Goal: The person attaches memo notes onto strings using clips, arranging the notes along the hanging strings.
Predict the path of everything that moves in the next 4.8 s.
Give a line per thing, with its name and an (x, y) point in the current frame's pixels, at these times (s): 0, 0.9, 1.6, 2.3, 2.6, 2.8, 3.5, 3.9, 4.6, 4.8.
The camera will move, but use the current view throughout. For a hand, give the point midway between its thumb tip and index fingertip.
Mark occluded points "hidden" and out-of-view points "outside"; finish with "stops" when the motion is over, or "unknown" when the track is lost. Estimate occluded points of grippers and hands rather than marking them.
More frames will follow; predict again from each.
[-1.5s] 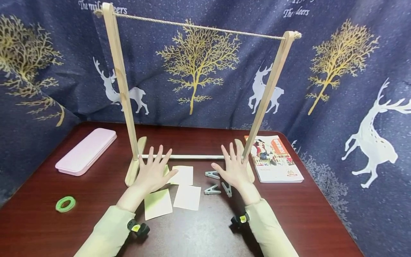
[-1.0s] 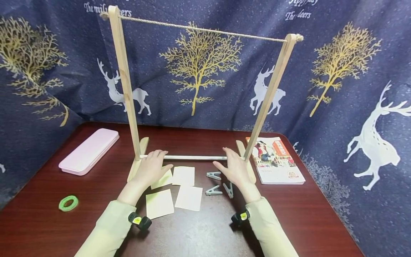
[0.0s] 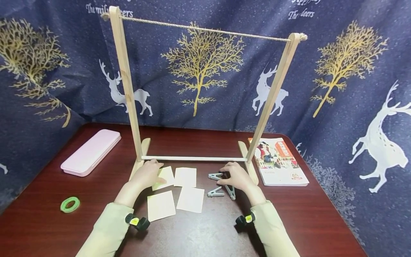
yellow memo note: (163, 178) (164, 177) (162, 175) (165, 165) (165, 153) (164, 147) (156, 118) (148, 89) (144, 56) (143, 49)
gray plastic clip: (216, 176) (215, 172) (217, 170) (211, 159) (205, 146) (200, 137) (183, 102) (169, 72) (152, 17) (147, 3)
left hand: (163, 174) (163, 175) (162, 168) (160, 159) (158, 148) (156, 142) (148, 115) (139, 84) (132, 46) (131, 39)
right hand: (218, 178) (218, 173) (216, 167) (210, 157) (205, 145) (200, 136) (185, 99) (172, 70) (154, 10) outside

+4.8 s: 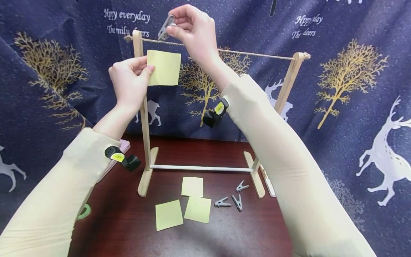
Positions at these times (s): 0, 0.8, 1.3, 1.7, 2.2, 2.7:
gray plastic clip: (166, 27) (165, 33) (164, 40) stops
right hand: (167, 21) (166, 20) (164, 28) (162, 31) (160, 32) (160, 28)

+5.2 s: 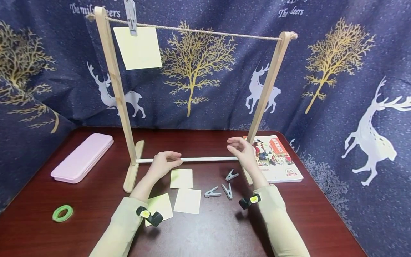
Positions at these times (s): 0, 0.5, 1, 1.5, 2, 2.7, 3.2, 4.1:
gray plastic clip: (231, 176) (231, 176) (231, 176) (231, 175) (231, 175) (230, 172) (228, 167) (226, 164)
left hand: (180, 158) (182, 169) (181, 171) (181, 174) (181, 175) (181, 175) (181, 174) (181, 170)
right hand: (228, 143) (230, 153) (231, 162) (231, 172) (232, 173) (232, 173) (230, 166) (228, 163)

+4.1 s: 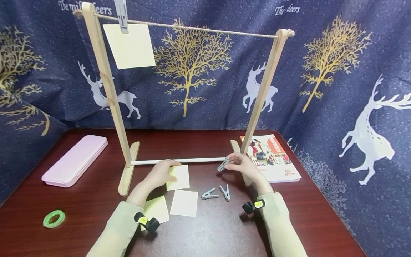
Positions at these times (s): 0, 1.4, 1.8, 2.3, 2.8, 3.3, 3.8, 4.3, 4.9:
yellow memo note: (178, 177) (170, 172) (172, 170) (174, 164) (175, 147) (179, 143) (183, 127) (182, 101) (180, 80)
gray plastic clip: (223, 165) (223, 164) (223, 163) (221, 160) (217, 146) (215, 133) (211, 110) (206, 78) (195, 37)
left hand: (177, 172) (169, 165) (169, 165) (167, 161) (166, 145) (169, 139) (173, 122) (170, 95) (166, 72)
right hand: (226, 163) (224, 163) (224, 161) (221, 158) (219, 144) (218, 130) (213, 107) (209, 73) (198, 30)

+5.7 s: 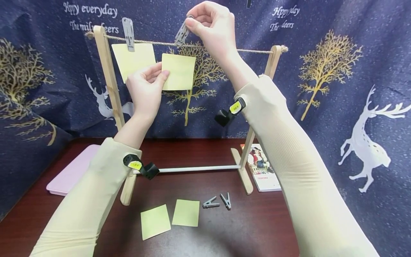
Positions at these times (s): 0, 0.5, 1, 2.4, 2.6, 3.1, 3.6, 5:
gray plastic clip: (183, 33) (181, 38) (179, 45) (177, 41) stops
left hand: (164, 64) (162, 62) (159, 61) (160, 69) (159, 74) (155, 97) (153, 131) (165, 189)
right hand: (186, 18) (182, 22) (179, 30) (178, 18) (182, 21) (202, 52) (210, 103) (212, 180)

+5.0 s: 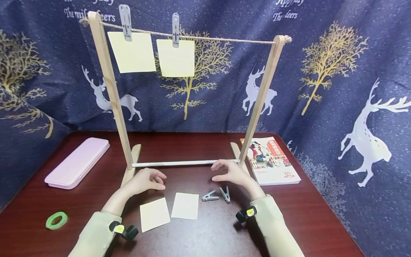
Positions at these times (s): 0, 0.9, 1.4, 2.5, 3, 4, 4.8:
yellow memo note: (155, 214) (155, 213) (154, 210) (155, 207) (154, 201) stops
gray plastic clip: (210, 196) (210, 195) (210, 195) (209, 184) (209, 185) (210, 184) (211, 181)
left hand: (164, 183) (160, 206) (159, 203) (158, 201) (156, 195) stops
right hand: (211, 174) (213, 196) (214, 198) (213, 185) stops

